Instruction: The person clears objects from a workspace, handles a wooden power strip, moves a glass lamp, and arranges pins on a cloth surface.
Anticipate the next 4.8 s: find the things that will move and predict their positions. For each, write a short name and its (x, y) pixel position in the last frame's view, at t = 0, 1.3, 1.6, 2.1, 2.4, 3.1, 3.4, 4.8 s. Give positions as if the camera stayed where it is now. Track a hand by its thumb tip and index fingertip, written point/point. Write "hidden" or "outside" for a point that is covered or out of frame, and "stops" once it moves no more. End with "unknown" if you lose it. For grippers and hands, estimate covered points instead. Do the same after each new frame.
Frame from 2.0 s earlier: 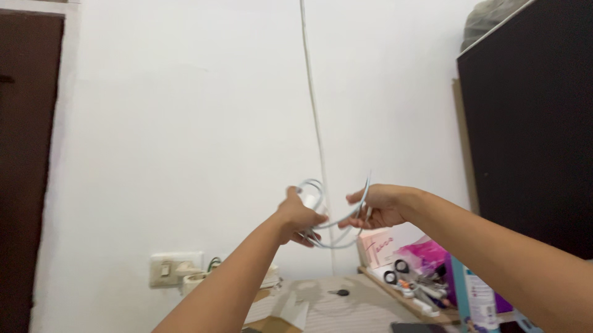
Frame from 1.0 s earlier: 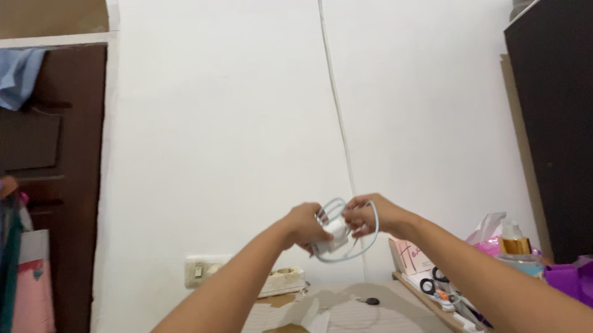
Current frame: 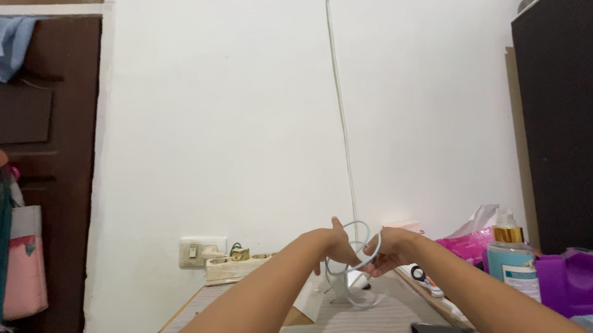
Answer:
white charger with pale blue cable: (353, 276) (354, 288) (364, 288) (313, 222) (305, 192) (273, 161) (311, 176) (295, 154)
left hand: (360, 267)/(330, 226) (367, 273)/(361, 243) (358, 298)/(353, 272) (320, 204)/(317, 223) (309, 174)/(315, 188) (283, 150)/(280, 161) (314, 168)/(316, 167) (289, 146)/(285, 141)
right hand: (366, 251)/(365, 259) (379, 178)/(371, 172) (393, 174)/(384, 174) (384, 225)/(379, 218) (342, 178)/(328, 191) (312, 178)/(311, 179) (319, 175)/(316, 172) (322, 177)/(318, 177)

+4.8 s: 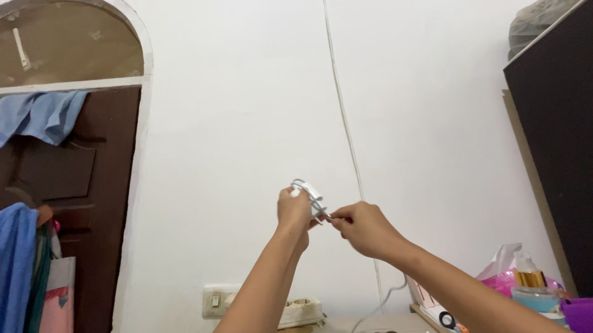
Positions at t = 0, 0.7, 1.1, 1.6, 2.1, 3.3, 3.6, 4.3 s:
white charger with pale blue cable: (309, 199) (353, 198) (299, 193) (353, 193) (333, 220) (367, 240) (392, 290) (400, 317)
left hand: (304, 192)/(299, 187) (349, 194)/(359, 179) (302, 194)/(301, 185) (350, 183)/(362, 181) (344, 216)/(346, 205) (352, 224)/(362, 236) (362, 249)/(361, 259) (373, 248)/(364, 257)
right hand: (337, 222)/(333, 221) (364, 195)/(356, 203) (327, 214)/(326, 213) (363, 184)/(360, 193) (347, 215)/(350, 213) (367, 221)/(365, 242) (388, 277)/(401, 292) (402, 314)/(395, 295)

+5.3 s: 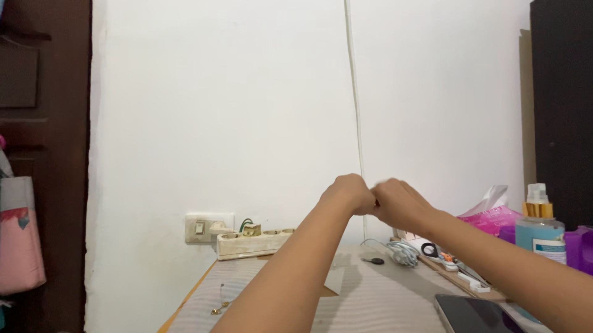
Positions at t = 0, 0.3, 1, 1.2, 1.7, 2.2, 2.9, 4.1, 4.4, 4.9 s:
ball-head sewing pin: (221, 293) (221, 293) (221, 293) (221, 293) (221, 293) (221, 293) (221, 293) (264, 298) (263, 302) (259, 308)
left hand: (368, 209)/(358, 206) (352, 193)/(351, 185) (361, 162)/(353, 157) (341, 181)/(334, 172) (275, 254)/(272, 244) (255, 282)/(257, 282) outside/(240, 319) outside/(242, 319) outside/(240, 325) outside/(237, 324)
right hand: (372, 210)/(378, 207) (361, 192)/(360, 190) (340, 277)/(341, 277) (317, 279)/(319, 285) (319, 264)/(306, 267) outside (303, 329)/(307, 329) (278, 308)/(275, 298) (274, 291)/(275, 284) (261, 287)/(264, 291)

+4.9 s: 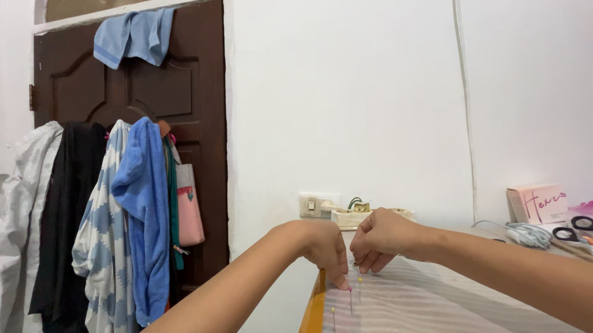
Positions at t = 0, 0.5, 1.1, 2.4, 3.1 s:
cream power strip: (357, 219) (357, 219) (357, 219) (353, 208) (348, 205)
left hand: (340, 293)/(336, 276) (332, 282)/(333, 280) (327, 275)/(329, 277) (346, 209)/(332, 215) (329, 206)/(327, 209)
right hand: (355, 250)/(357, 253) (356, 249)/(356, 253) (352, 254)/(355, 255) (388, 203)/(388, 204) (389, 204)/(387, 205)

